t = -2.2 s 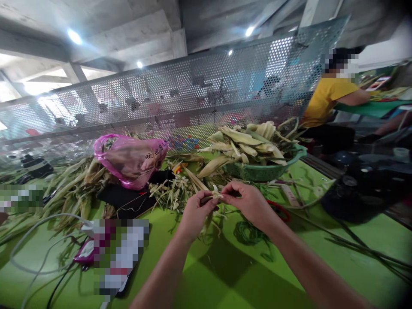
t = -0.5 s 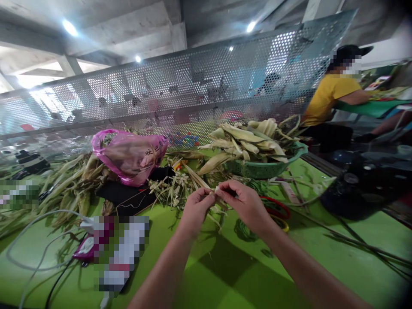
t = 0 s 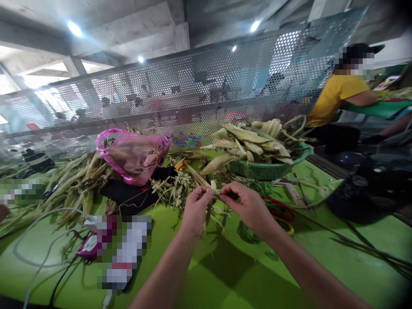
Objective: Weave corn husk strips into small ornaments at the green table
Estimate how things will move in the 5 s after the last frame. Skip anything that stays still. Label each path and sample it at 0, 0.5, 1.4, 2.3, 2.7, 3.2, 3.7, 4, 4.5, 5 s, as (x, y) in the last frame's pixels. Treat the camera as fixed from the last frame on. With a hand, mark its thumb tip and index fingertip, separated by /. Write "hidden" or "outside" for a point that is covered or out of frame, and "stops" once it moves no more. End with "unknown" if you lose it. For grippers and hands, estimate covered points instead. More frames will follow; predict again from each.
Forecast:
small woven corn husk ornament: (214, 192) (218, 196) (200, 191) (206, 192) (201, 190) (201, 189) (207, 188) (209, 189) (215, 194) (212, 197)
left hand: (214, 191)/(213, 194) (220, 196)/(219, 199) (199, 187)/(198, 190) (207, 190)/(207, 193) (202, 188)/(201, 192) (201, 188)/(203, 187) (206, 190)/(206, 190) (210, 190)/(210, 194) (215, 194)/(213, 198) (209, 197)/(210, 199)
right hand: (221, 195)/(223, 198) (221, 193)/(222, 194) (244, 204)/(243, 205) (226, 189)/(228, 188) (236, 201)/(237, 203) (244, 154)/(247, 152) (213, 187)/(215, 188) (215, 188)/(215, 186) (216, 190)/(219, 192) (219, 199)/(219, 203)

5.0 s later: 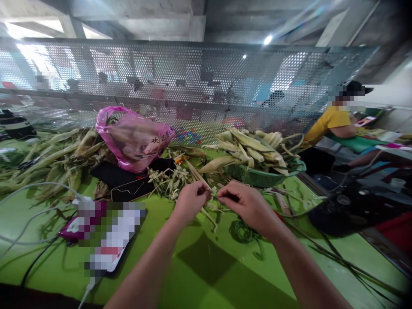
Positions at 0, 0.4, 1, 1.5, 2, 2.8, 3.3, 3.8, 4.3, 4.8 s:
small woven corn husk ornament: (214, 195) (220, 196) (213, 197) (215, 190) (212, 195) (212, 193) (218, 197) (212, 193) (212, 192) (219, 188)
left hand: (210, 194)/(211, 196) (220, 196)/(219, 197) (210, 196)/(212, 198) (214, 190)/(212, 191) (209, 195)/(211, 193) (210, 190)/(207, 190) (218, 201)/(216, 199) (210, 192)/(208, 191) (207, 191)/(210, 190) (216, 202)/(222, 187)
right hand: (222, 197)/(222, 201) (222, 192)/(223, 194) (219, 197)/(218, 204) (220, 193)/(220, 196) (218, 198)/(217, 202) (219, 196)/(213, 197) (222, 191)/(222, 193) (217, 196)/(213, 198) (217, 194)/(213, 193) (221, 188)/(219, 189)

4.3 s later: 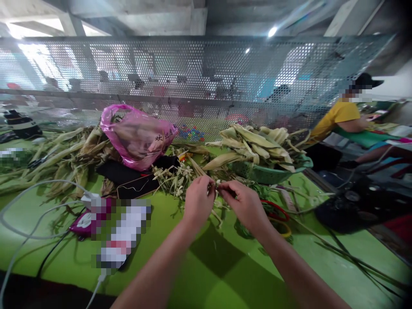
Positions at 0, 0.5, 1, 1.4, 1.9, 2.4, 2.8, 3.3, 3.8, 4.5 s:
small woven corn husk ornament: (217, 189) (224, 185) (221, 192) (221, 193) (220, 193) (219, 198) (219, 201) (219, 202) (216, 202) (211, 200)
scissors with red and yellow handles: (273, 217) (273, 217) (273, 217) (273, 217) (273, 217) (273, 217) (273, 217) (273, 217) (273, 217) (265, 206)
left hand: (212, 188)/(215, 187) (221, 199)/(228, 183) (211, 190)/(215, 188) (208, 186)/(211, 180) (216, 185)/(211, 189) (219, 184)/(215, 188) (216, 191)/(215, 193) (218, 195)/(217, 195) (217, 193)/(214, 193) (212, 188)/(209, 190)
right hand: (222, 190)/(218, 190) (226, 185)/(224, 186) (227, 186)/(225, 188) (226, 186)/(224, 189) (224, 189)/(223, 191) (220, 191)/(219, 194) (227, 195)/(226, 197) (225, 188)/(222, 191) (231, 187)/(228, 185) (274, 211)/(260, 193)

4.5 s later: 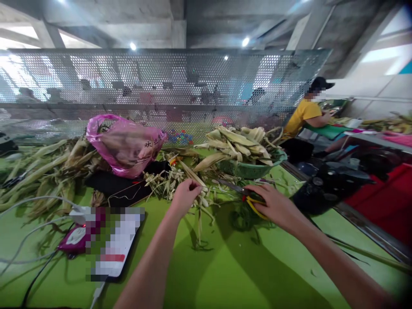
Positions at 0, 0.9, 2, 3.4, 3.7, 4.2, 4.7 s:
small woven corn husk ornament: (202, 199) (201, 195) (202, 198) (209, 199) stops
scissors with red and yellow handles: (248, 198) (240, 220) (227, 209) (254, 206) stops
left hand: (202, 188)/(199, 190) (199, 186)/(198, 187) (202, 187)/(200, 188) (208, 194)/(205, 191) (207, 197)/(207, 193) (204, 192)/(209, 190) (204, 193)/(210, 191)
right hand: (258, 202)/(245, 188) (235, 220)/(229, 220) (219, 206)/(222, 211) (213, 195)/(213, 196) (211, 197)/(210, 191) (212, 197)/(209, 190) (212, 194)/(211, 190)

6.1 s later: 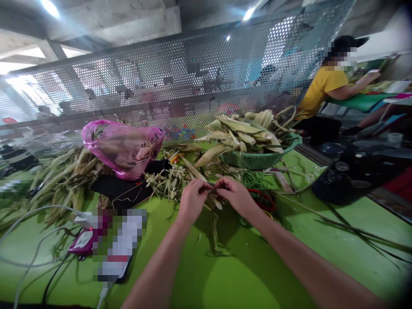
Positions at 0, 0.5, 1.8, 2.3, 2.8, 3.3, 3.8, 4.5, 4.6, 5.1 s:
left hand: (206, 191)/(211, 190) (206, 190)/(205, 191) (208, 189)/(201, 188) (215, 193)/(210, 191) (213, 193)/(210, 190) (213, 193)/(210, 191) (209, 193)/(206, 190) (210, 193)/(210, 188) (209, 192)/(212, 189) (208, 191)/(214, 189)

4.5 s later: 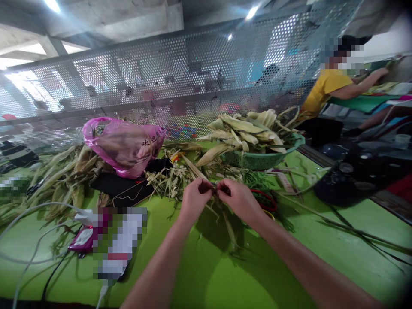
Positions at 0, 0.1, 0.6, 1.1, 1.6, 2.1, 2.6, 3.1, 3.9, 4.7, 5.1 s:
small woven corn husk ornament: (215, 195) (215, 195) (215, 195) (215, 196) (216, 195) (215, 195) (214, 193) (212, 192) (213, 192) (219, 188) (218, 186)
left hand: (212, 192)/(212, 188) (210, 192)/(214, 188) (209, 190)/(216, 188) (210, 190)/(216, 188) (210, 192)/(216, 188) (213, 192)/(211, 191) (211, 188)/(207, 188) (210, 184)/(206, 187) (212, 184)/(208, 186) (224, 194)/(215, 184) (218, 189)/(217, 187)

